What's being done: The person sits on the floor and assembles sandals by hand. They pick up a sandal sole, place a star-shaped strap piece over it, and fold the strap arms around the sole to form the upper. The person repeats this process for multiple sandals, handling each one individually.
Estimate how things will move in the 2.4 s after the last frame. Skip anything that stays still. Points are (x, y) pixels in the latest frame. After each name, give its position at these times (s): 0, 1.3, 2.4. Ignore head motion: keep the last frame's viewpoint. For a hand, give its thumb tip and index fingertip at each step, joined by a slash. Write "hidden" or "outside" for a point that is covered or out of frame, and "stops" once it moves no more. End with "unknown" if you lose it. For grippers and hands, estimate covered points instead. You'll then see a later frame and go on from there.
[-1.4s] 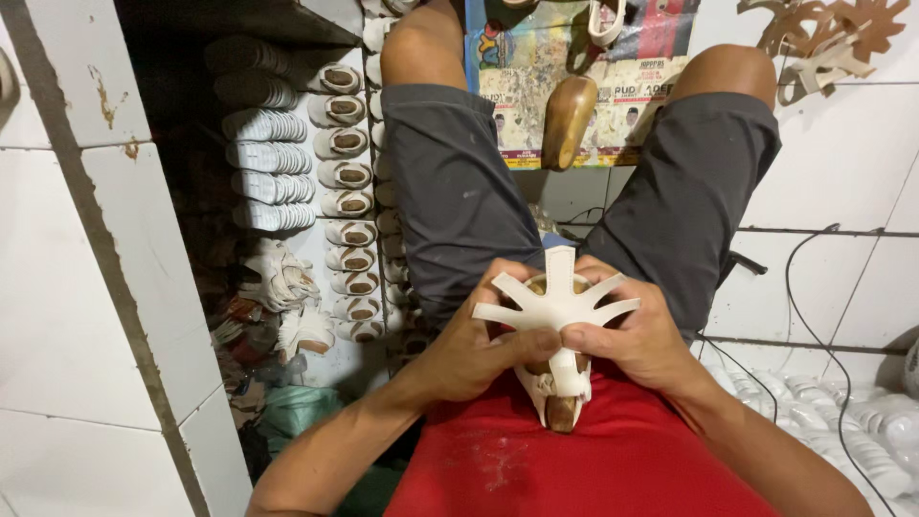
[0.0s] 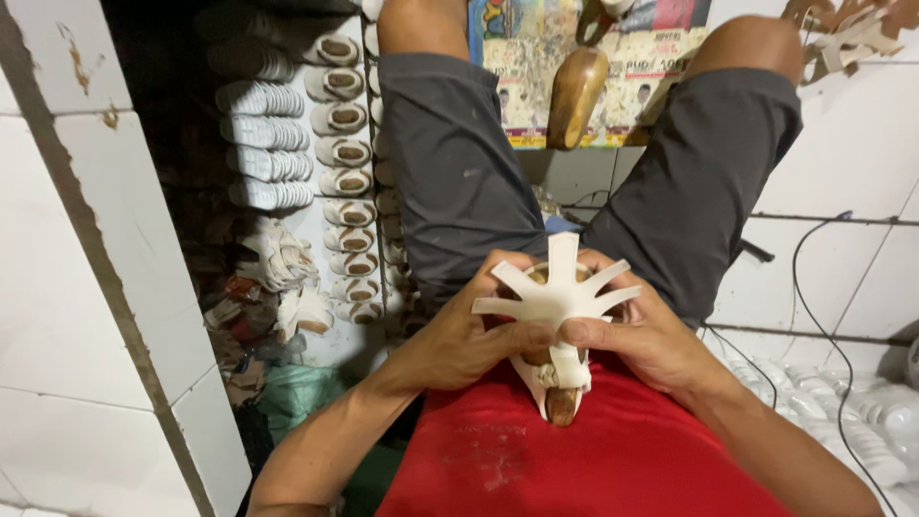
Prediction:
cream star-strap sandal on a wooden last: (557, 325) (504, 346) (490, 383)
left hand: (546, 332)/(541, 279) (486, 355)/(468, 285) (466, 393)/(466, 339)
right hand: (572, 325)/(554, 275) (556, 327)/(543, 325) (541, 359)/(483, 245)

